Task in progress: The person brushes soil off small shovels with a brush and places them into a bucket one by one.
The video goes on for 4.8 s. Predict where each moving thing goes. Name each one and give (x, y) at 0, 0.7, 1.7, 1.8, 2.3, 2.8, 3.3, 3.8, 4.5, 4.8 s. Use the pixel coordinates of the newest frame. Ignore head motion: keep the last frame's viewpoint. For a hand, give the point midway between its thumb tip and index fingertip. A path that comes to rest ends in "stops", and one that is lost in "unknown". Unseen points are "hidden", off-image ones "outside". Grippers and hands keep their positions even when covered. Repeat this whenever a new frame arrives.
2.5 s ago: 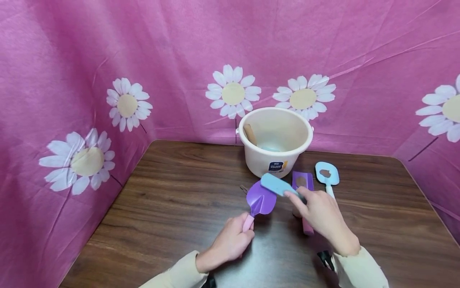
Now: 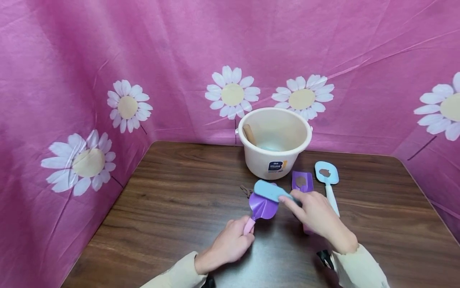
light blue brush: (277, 194) (283, 188) (271, 198) (268, 203) (266, 207) (277, 196) (274, 203) (275, 200) (282, 198) (291, 188)
pointed purple shovel with pink handle: (256, 215) (254, 215) (250, 218) (249, 218) stops
left hand: (257, 239) (256, 240) (258, 226) (258, 226) (257, 234) (254, 239) (252, 241) stops
right hand: (296, 206) (300, 202) (288, 210) (286, 212) (283, 217) (293, 210) (292, 214) (292, 212) (299, 210) (307, 202)

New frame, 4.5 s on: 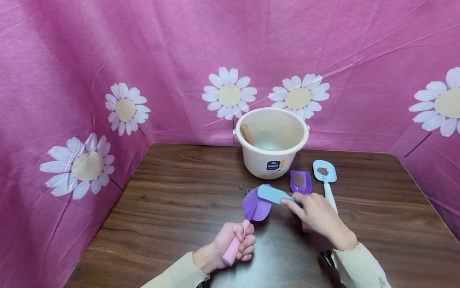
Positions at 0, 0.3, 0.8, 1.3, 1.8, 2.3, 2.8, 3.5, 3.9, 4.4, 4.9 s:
light blue brush: (280, 197) (289, 187) (289, 190) (289, 191) (289, 193) (288, 196) (290, 195) (316, 188) (326, 188) stops
pointed purple shovel with pink handle: (247, 220) (245, 219) (238, 207) (234, 172) (251, 147) (263, 135) (265, 137) (298, 138) stops
square purple shovel with pink handle: (302, 190) (302, 190) (302, 190) (302, 190) (302, 190) (302, 190) (302, 190) (302, 190) (302, 190) (302, 190) (308, 197)
left hand: (249, 240) (248, 238) (243, 229) (235, 193) (252, 156) (265, 142) (267, 142) (261, 145) (285, 200) (312, 234) (319, 235)
right hand: (297, 208) (305, 200) (305, 203) (306, 203) (304, 205) (305, 207) (306, 207) (335, 203) (347, 204) stops

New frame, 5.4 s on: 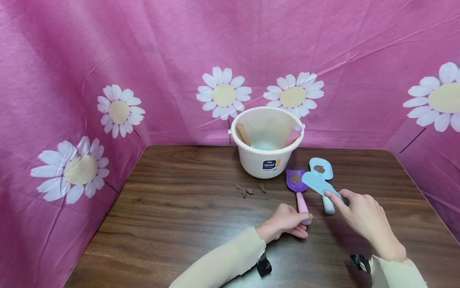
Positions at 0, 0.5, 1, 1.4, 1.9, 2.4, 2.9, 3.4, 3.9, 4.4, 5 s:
light blue brush: (323, 187) (323, 187) (327, 186) (329, 183) (316, 191) (284, 204) (277, 203) (287, 190) (275, 203) (275, 199) (274, 195)
square purple shovel with pink handle: (300, 194) (298, 193) (294, 194) (291, 204) (274, 209) (263, 212) (258, 212) (262, 222) (256, 216) (252, 219) (251, 220)
left hand: (317, 223) (316, 215) (306, 211) (300, 223) (285, 225) (275, 231) (270, 234) (272, 241) (269, 234) (265, 240) (264, 240)
right hand: (344, 203) (343, 203) (345, 200) (345, 197) (334, 203) (303, 215) (294, 213) (304, 204) (294, 212) (293, 209) (293, 207)

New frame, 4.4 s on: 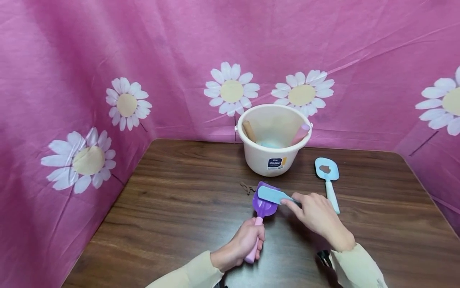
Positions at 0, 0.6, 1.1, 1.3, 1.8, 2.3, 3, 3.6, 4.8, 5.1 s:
light blue brush: (280, 198) (280, 194) (294, 181) (290, 184) (276, 207) (280, 194) (275, 207) (282, 189) (289, 182) (279, 197)
right hand: (298, 208) (298, 206) (309, 194) (306, 198) (292, 216) (298, 205) (293, 216) (301, 201) (304, 197) (297, 208)

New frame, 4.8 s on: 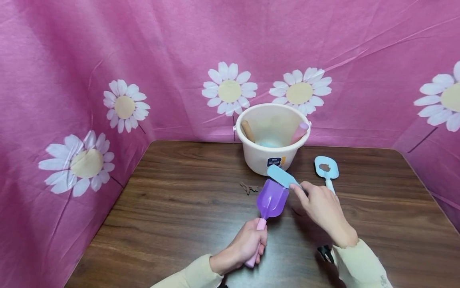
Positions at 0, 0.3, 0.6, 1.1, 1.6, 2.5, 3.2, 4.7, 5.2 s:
light blue brush: (288, 181) (278, 197) (276, 203) (284, 187) (298, 180) (299, 178) (274, 201) (277, 190) (279, 188)
square purple shovel with pink handle: (264, 218) (260, 213) (259, 212) (259, 216) (258, 213) (258, 209) (258, 210) (260, 220) (259, 219)
left hand: (270, 240) (270, 234) (269, 233) (267, 237) (266, 235) (266, 222) (270, 223) (271, 237) (270, 236)
right hand: (303, 196) (296, 207) (294, 214) (302, 199) (313, 192) (314, 191) (290, 212) (287, 195) (289, 194)

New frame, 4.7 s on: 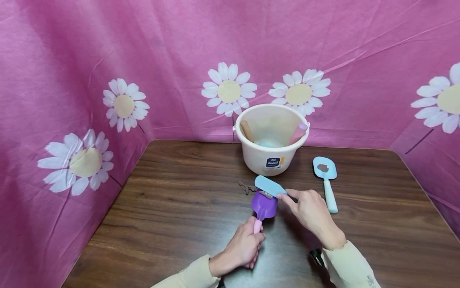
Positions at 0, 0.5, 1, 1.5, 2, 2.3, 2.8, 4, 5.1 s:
light blue brush: (276, 190) (278, 187) (275, 194) (287, 182) (269, 207) (269, 205) (284, 185) (281, 187) (274, 200)
square purple shovel with pink handle: (259, 219) (258, 219) (257, 218) (257, 219) (259, 220) (258, 220) (264, 225) (253, 213) (253, 209)
left hand: (270, 236) (269, 236) (268, 236) (269, 239) (270, 236) (269, 236) (273, 242) (264, 230) (265, 224)
right hand: (286, 195) (288, 194) (284, 202) (297, 192) (279, 212) (279, 211) (297, 196) (291, 198) (286, 209)

